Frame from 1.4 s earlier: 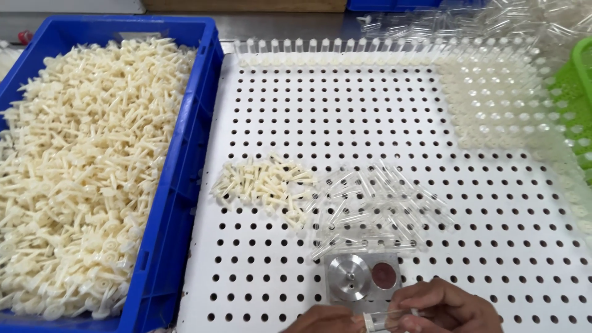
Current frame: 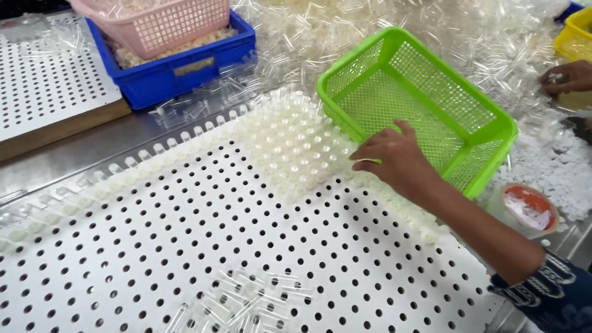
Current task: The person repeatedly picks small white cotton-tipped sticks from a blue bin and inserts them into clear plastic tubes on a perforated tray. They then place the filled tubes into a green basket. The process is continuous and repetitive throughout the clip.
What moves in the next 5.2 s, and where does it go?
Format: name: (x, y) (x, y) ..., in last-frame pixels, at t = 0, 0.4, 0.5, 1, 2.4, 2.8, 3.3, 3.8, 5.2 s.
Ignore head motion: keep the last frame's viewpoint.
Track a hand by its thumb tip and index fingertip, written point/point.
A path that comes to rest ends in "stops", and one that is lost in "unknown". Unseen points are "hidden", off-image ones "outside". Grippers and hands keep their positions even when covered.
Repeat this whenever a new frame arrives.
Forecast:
clear plastic tube: hidden hidden hidden hidden outside outside outside (289, 330) hidden
right hand: (355, 168)/(354, 161) (349, 167)/(350, 164) (350, 165)/(350, 163) (331, 180)/(330, 175) outside outside outside (309, 323)/(308, 310) (335, 310)/(323, 283)

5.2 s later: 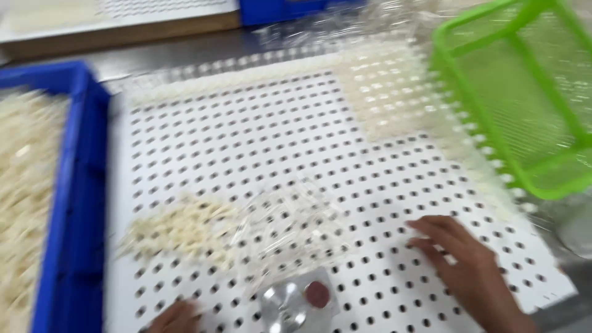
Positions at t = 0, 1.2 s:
left hand: (210, 330)/(209, 319) outside
right hand: (415, 253)/(408, 226) (355, 314)/(349, 292)

